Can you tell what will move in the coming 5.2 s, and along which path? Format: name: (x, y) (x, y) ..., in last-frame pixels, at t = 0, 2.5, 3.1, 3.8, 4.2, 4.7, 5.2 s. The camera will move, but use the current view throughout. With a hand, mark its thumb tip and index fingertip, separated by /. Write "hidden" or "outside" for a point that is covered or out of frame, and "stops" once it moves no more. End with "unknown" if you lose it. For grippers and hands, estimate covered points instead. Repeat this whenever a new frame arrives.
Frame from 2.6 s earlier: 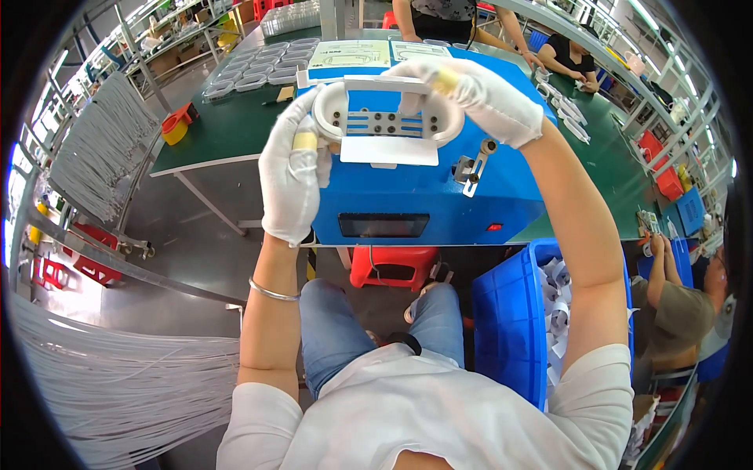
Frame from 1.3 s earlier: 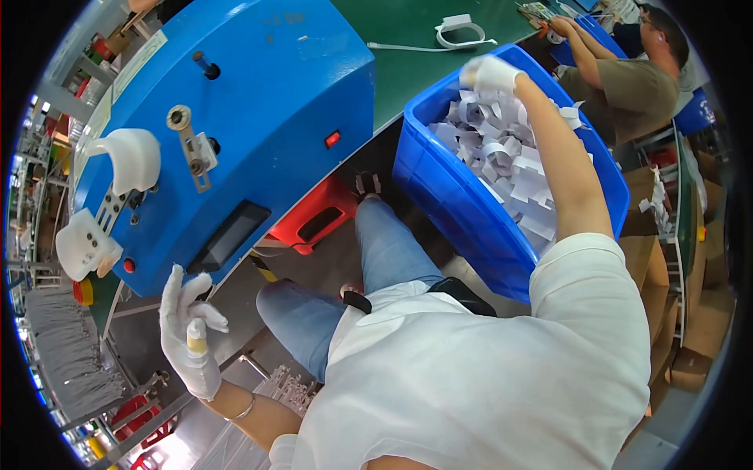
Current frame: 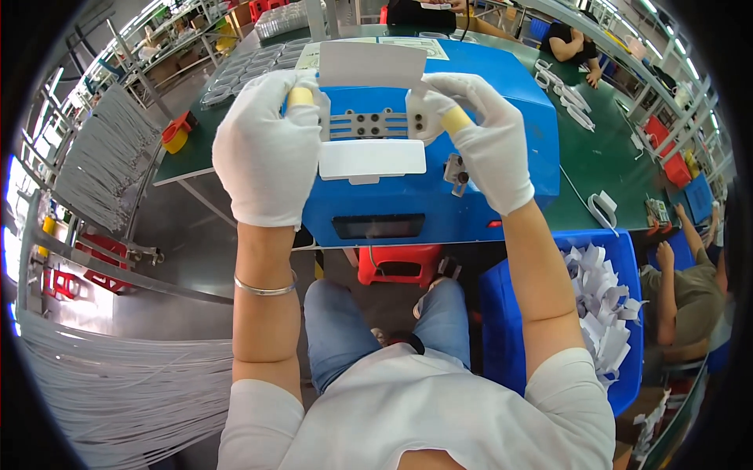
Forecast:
white charging cable: hidden (373, 278) (437, 265) (491, 278) (508, 281) (508, 260) (577, 268)
left hand: (306, 93)/(303, 78) (304, 315)/(302, 289) (362, 236)/(393, 257) (300, 133)/(303, 135) (309, 144)/(297, 137) (241, 223)/(223, 187) (372, 306)/(384, 282)
right hand: (433, 101)/(428, 81) (476, 253)/(458, 249) (488, 267)/(476, 239) (564, 201)/(561, 208) (595, 142)/(589, 145) (587, 131)/(582, 134) (590, 170)/(587, 180)

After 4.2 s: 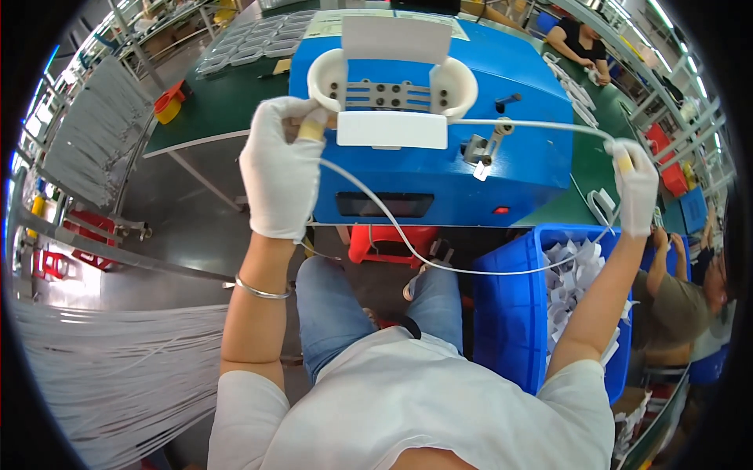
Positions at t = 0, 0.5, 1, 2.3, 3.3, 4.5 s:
white charging cable: (518, 271) (520, 255) (580, 269) (463, 121) (319, 95) (392, 55)
left hand: (319, 115)/(305, 107) (238, 200)/(220, 160) (373, 290)/(386, 265) (433, 298)/(455, 270) (308, 52)/(324, 46) (356, 65)/(362, 37)
right hand: (606, 142)/(599, 143) (599, 129)/(593, 132) (598, 168)/(594, 177) (531, 134)/(523, 150) (436, 73)/(419, 58) (424, 51)/(399, 37)

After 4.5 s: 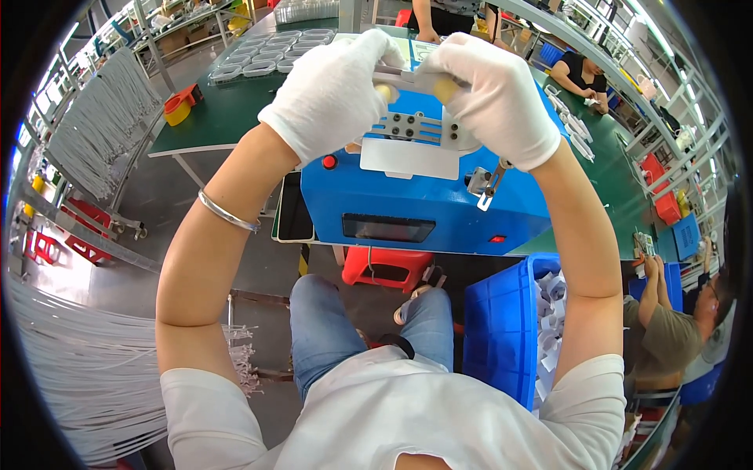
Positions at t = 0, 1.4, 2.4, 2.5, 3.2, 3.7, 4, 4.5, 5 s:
white paper sleeve with flaps: (412, 121) (357, 125) (595, 216) stops
white charging cable: (406, 82) (273, 102) (595, 221) stops
white paper sleeve with flaps: hidden hidden hidden (577, 279) (576, 214) (432, 119) (410, 116) (401, 110) (403, 118)
left hand: (379, 90)/(388, 65) (399, 173)/(412, 158) (379, 275)/(372, 235) (376, 276)/(373, 237) (552, 227)/(533, 237) (365, 79)/(367, 66) (348, 78)/(352, 79) (364, 155)/(372, 163) (262, 334)/(263, 339)
right hand: (444, 84)/(424, 69) (446, 100)/(428, 85) (571, 285)/(572, 281) (576, 278)/(576, 277) (571, 260)/(585, 264) (509, 136)/(509, 111) (483, 113)/(475, 99) (435, 77)/(433, 69) (548, 191)/(549, 196)

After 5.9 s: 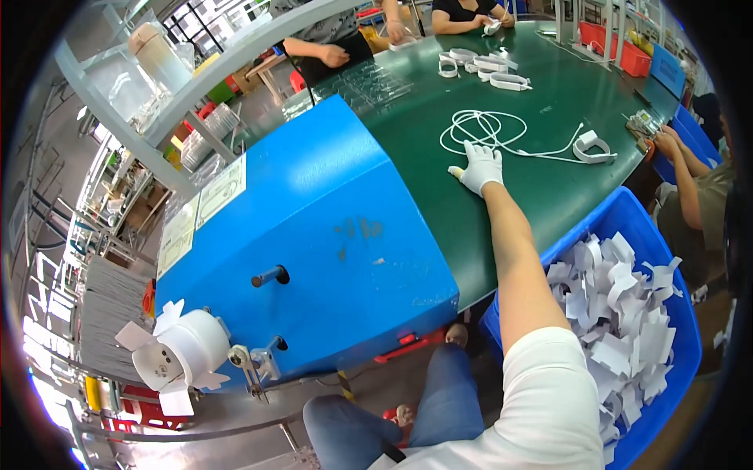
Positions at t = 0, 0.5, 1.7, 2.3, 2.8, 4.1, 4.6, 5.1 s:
white charging cable: (484, 134) (521, 203) (499, 272) (476, 398) (462, 382) outside outside outside
left hand: outside (396, 405)/(407, 381) (426, 387)/(411, 351) (380, 447)/(392, 446) outside (171, 381)/(182, 378) (169, 365)/(173, 361) (177, 360)/(181, 359)
right hand: (454, 170)/(468, 146) (561, 211)/(555, 213) (488, 284)/(476, 293) (538, 298)/(499, 304) (579, 162)/(559, 163) (418, 371)/(436, 373) (438, 347)/(448, 350) (449, 281)/(467, 293)

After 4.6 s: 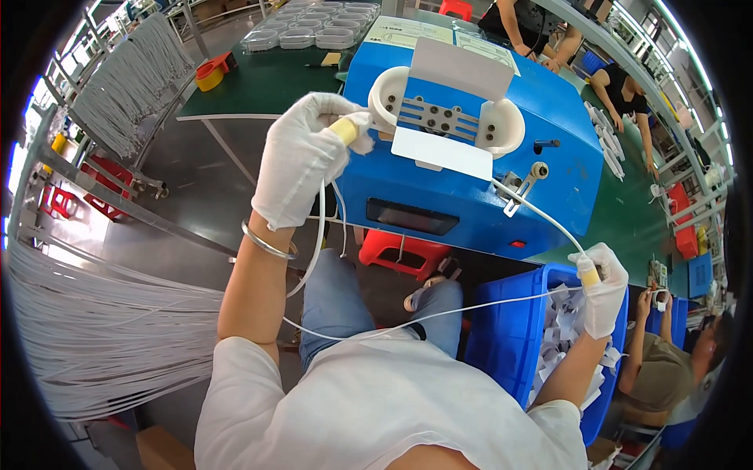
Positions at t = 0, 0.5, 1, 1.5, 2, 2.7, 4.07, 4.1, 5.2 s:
white charging cable: (506, 301) (509, 301) (535, 313) (555, 304) (577, 305) (550, 189) (504, 141) (503, 143) (442, 84)
left hand: (364, 113)/(359, 114) (378, 117)/(372, 120) (331, 143)/(323, 119) (284, 261)/(289, 257) (379, 315)/(388, 306) (403, 332)/(411, 321) (452, 2)/(482, 9) (475, 11)/(503, 23) (423, 75)/(429, 62)
right hand: (582, 255)/(580, 262) (603, 228)/(596, 242) (612, 175)/(606, 176) (642, 202)/(635, 209) (606, 209)/(603, 224) (583, 217)/(573, 242) (588, 99)/(588, 101) (579, 82)/(579, 81) (475, 98)/(474, 74)

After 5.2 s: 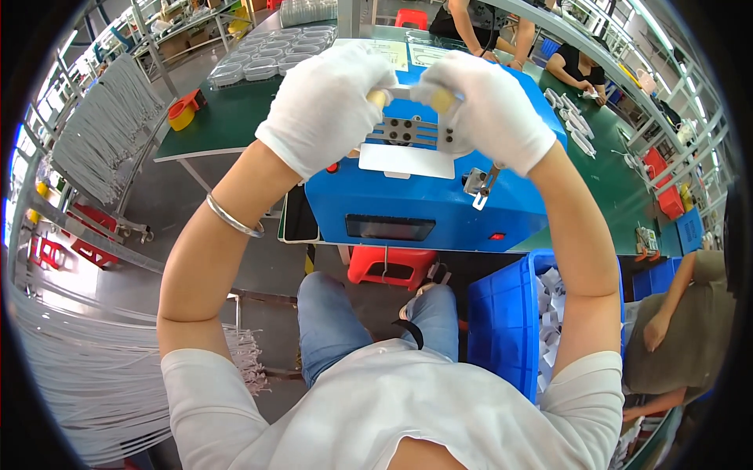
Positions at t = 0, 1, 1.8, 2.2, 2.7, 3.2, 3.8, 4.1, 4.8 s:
white paper sleeve with flaps: (407, 127) (411, 125) (415, 127) (406, 126) (551, 102) (576, 205) stops
white charging cable: (406, 96) (407, 91) (411, 120) (401, 119) (573, 138) (577, 213) stops
white paper sleeve with flaps: hidden hidden hidden hidden hidden hidden (581, 250) (519, 238) (419, 121)
left hand: (383, 92)/(388, 79) (392, 99)/(393, 75) (342, 116)/(335, 86) (349, 167)/(356, 159) (406, 314)/(381, 175) (381, 260)/(372, 219) (471, 256)/(482, 235) (480, 199)/(487, 174) (337, 119)/(342, 120)
right hand: (436, 106)/(432, 83) (437, 93)/(422, 79) (465, 78)/(430, 76) (435, 114)/(423, 91) (568, 120)/(561, 123) (599, 260)/(603, 251) (609, 262)/(610, 258) (562, 196)/(555, 169) (483, 110)/(468, 100)

